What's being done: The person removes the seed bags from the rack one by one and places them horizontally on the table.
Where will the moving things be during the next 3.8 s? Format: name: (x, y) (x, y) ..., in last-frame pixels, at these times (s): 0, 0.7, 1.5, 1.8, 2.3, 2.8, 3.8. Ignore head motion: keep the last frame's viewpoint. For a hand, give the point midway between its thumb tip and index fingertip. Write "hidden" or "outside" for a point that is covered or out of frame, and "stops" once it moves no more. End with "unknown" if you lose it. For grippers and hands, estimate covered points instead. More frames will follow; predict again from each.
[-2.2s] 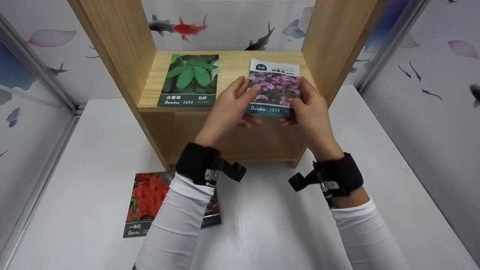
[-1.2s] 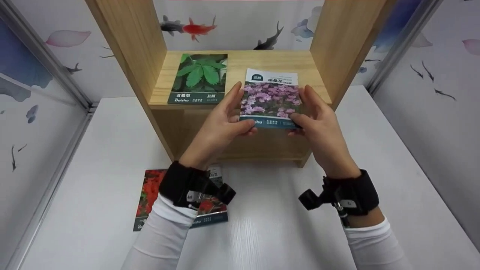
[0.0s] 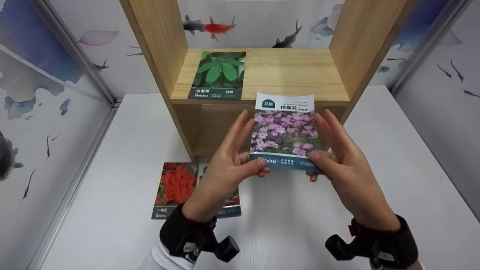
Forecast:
pink flower seed packet: (284, 131) (276, 150) (268, 168) (267, 172) (266, 182) (265, 185) (262, 188)
left hand: (259, 137) (254, 158) (253, 176) (251, 182) (251, 193) stops
right hand: (321, 132) (309, 154) (294, 173) (291, 178) (288, 188) (286, 193) (284, 194)

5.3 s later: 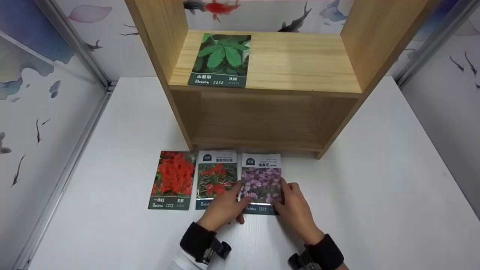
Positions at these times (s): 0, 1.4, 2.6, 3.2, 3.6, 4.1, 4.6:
left hand: (251, 189) (242, 170) (196, 117) (182, 96) (183, 87) (184, 75) (188, 67)
right hand: (281, 190) (301, 165) (294, 109) (303, 86) (297, 81) (286, 76) (270, 72)

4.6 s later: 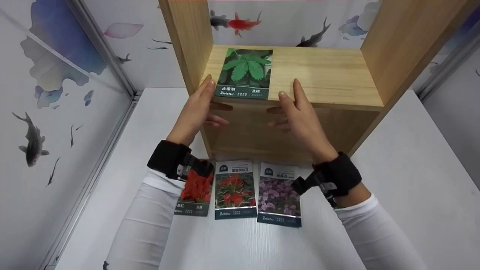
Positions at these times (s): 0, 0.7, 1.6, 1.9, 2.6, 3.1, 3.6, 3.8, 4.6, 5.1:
green leaf seed packet: (245, 73) (242, 75) (242, 74) (246, 77) (261, 93) (269, 109) (283, 124) (291, 130) (310, 153) (319, 164)
left hand: (215, 79) (221, 84) (221, 87) (224, 90) (239, 105) (248, 118) (261, 132) (268, 139) (285, 165) (297, 176)
right hand: (293, 85) (276, 83) (268, 84) (273, 89) (287, 104) (297, 121) (311, 136) (319, 144) (340, 170) (347, 181)

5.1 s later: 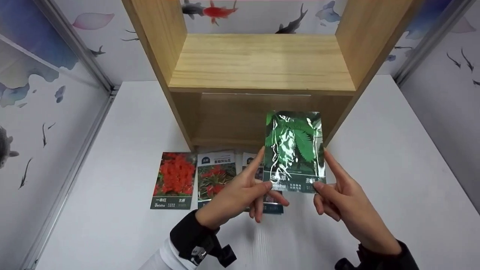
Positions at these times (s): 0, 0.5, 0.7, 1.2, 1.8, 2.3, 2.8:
green leaf seed packet: (293, 151) (300, 162) (306, 169) (313, 184) stops
left hand: (271, 164) (282, 177) (287, 185) (293, 197) (300, 194) stops
right hand: (321, 166) (325, 178) (330, 185) (333, 199) stops

